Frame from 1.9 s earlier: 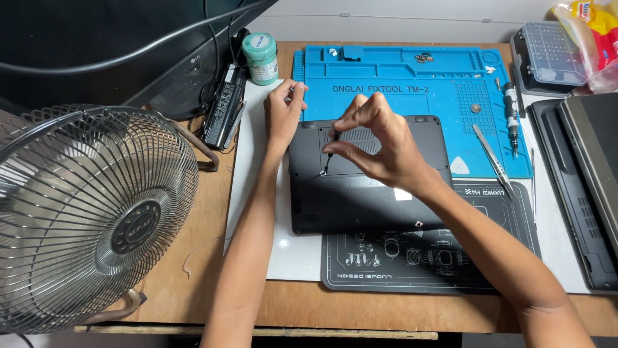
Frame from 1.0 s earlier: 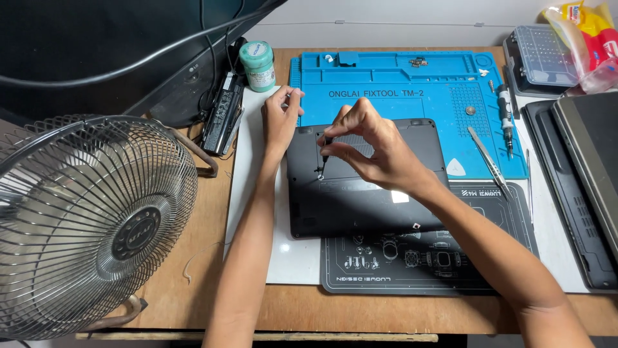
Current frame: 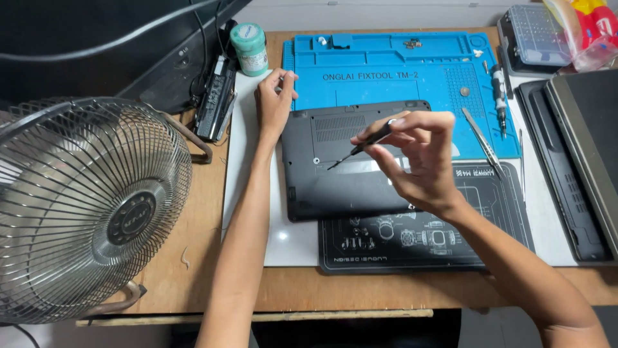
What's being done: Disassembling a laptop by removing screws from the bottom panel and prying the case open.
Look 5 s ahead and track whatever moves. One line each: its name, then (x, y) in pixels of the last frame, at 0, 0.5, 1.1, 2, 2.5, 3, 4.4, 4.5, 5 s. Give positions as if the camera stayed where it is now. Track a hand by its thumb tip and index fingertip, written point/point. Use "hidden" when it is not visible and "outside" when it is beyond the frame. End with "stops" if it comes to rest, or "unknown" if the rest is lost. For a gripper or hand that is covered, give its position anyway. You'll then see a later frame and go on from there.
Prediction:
black precision screwdriver: (359, 148) (370, 201) (361, 202) (357, 198) (362, 204) (363, 202) stops
right hand: (370, 148)/(396, 122) (379, 205)/(400, 189) (360, 209)/(380, 190) (364, 206)/(367, 196) (362, 216)/(370, 203) (363, 219)/(373, 202) (370, 200)/(372, 191) (365, 210)/(373, 192) (365, 208)/(371, 194)

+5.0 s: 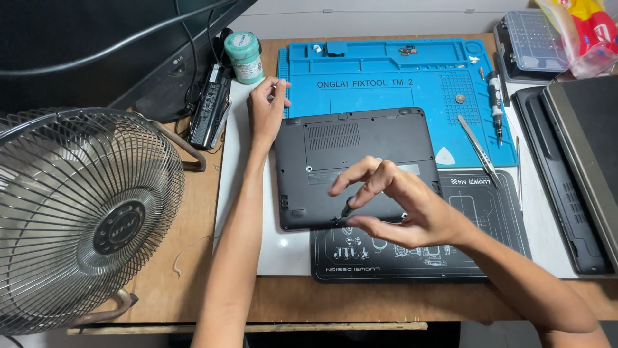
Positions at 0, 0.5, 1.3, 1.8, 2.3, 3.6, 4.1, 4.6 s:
black precision screwdriver: (347, 210) (342, 207) (387, 157) (462, 74) (465, 72) (466, 73) (474, 68) (477, 65)
right hand: (351, 220)/(356, 205) (349, 209)/(348, 198) (406, 154)/(435, 125) (480, 53)/(534, 34) (484, 46)/(538, 27) (483, 47)/(539, 28) (493, 42)/(545, 28) (494, 40)/(541, 26)

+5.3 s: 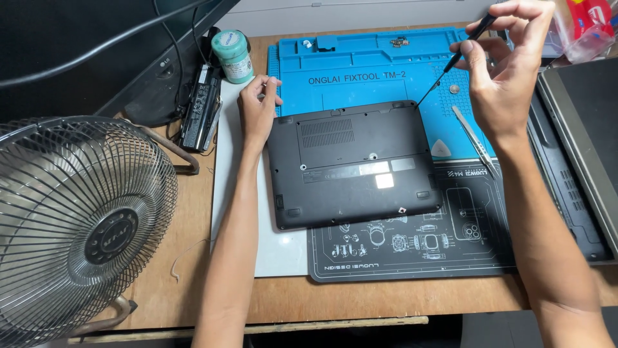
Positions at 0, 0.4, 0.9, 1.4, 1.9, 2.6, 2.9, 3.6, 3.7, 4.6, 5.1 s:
black precision screwdriver: (455, 59) (451, 67) (451, 65) (447, 62) (450, 62) (419, 73) (418, 74) (416, 75) (411, 77) (391, 76) (385, 76)
right hand: (467, 37)/(499, 17) (449, 41)/(495, 24) (455, 42)/(495, 22) (456, 41)/(482, 21) (452, 44)/(492, 19) (435, 54)/(476, 39) (435, 52)/(477, 39) (429, 56)/(468, 43) (425, 60)/(462, 43) (395, 54)/(429, 40) (398, 56)/(411, 44)

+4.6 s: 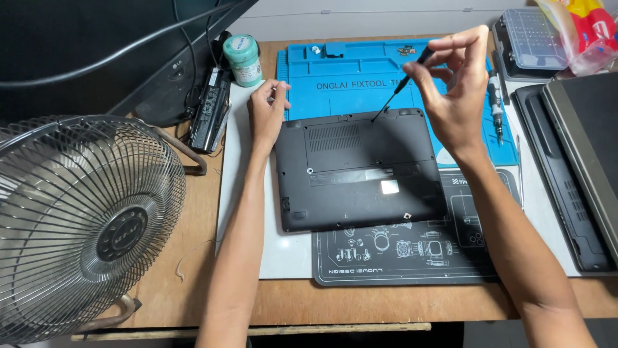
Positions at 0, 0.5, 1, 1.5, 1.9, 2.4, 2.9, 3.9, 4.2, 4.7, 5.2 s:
black precision screwdriver: (402, 84) (396, 84) (396, 84) (399, 85) (400, 85) (401, 87) (391, 81) (358, 74) stops
right hand: (406, 63)/(441, 50) (409, 65)/(423, 53) (406, 67)/(423, 54) (404, 67)/(432, 53) (403, 70)/(431, 54) (399, 70)/(438, 55) (401, 70)/(437, 56) (357, 50)/(374, 40) (354, 55)/(376, 40) (364, 48)/(379, 36) (358, 51)/(374, 38)

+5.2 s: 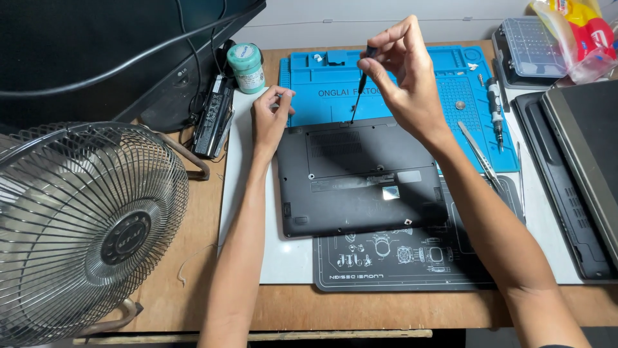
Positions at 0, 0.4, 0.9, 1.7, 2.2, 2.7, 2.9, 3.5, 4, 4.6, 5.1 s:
black precision screwdriver: (362, 83) (362, 82) (363, 79) (355, 67) (355, 68) (337, 90) (330, 93) (329, 92) (331, 91) (329, 97) (328, 97)
left hand: (290, 92)/(296, 97) (292, 91)/(296, 91) (309, 106)/(314, 109) (313, 110)/(314, 108) (311, 110)/(311, 111) (301, 99)/(300, 100) (308, 101)/(309, 103) (303, 99)/(313, 104) (310, 106)/(314, 100) (317, 116)/(322, 103) (316, 115)/(319, 108)
right hand: (360, 60)/(376, 48) (361, 64)/(374, 44) (369, 60)/(377, 36) (368, 53)/(398, 31) (368, 53)/(398, 33) (350, 74)/(377, 61) (343, 81)/(365, 65) (343, 81)/(366, 66) (344, 82)/(365, 67) (336, 87)/(365, 73) (335, 91)/(359, 74)

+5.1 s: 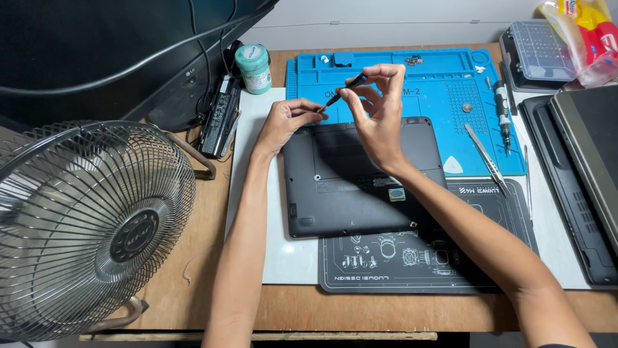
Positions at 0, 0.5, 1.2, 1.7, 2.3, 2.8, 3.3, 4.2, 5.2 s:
black precision screwdriver: (335, 99) (332, 100) (331, 100) (332, 101) (336, 99) (336, 99) (340, 99) (348, 114) (352, 117)
left hand: (322, 116)/(325, 109) (327, 117)/(327, 108) (325, 116)/(323, 107) (320, 105)/(319, 105) (315, 109)/(315, 109) (313, 108)/(314, 107) (308, 103)/(308, 107) (314, 105)/(314, 108) (314, 81)/(314, 76)
right hand: (342, 92)/(367, 76) (342, 92)/(365, 74) (340, 96)/(360, 79) (343, 94)/(359, 76) (343, 95)/(345, 86) (342, 96)/(344, 88) (354, 94)/(354, 88) (363, 116)/(366, 112) (364, 119)/(367, 114)

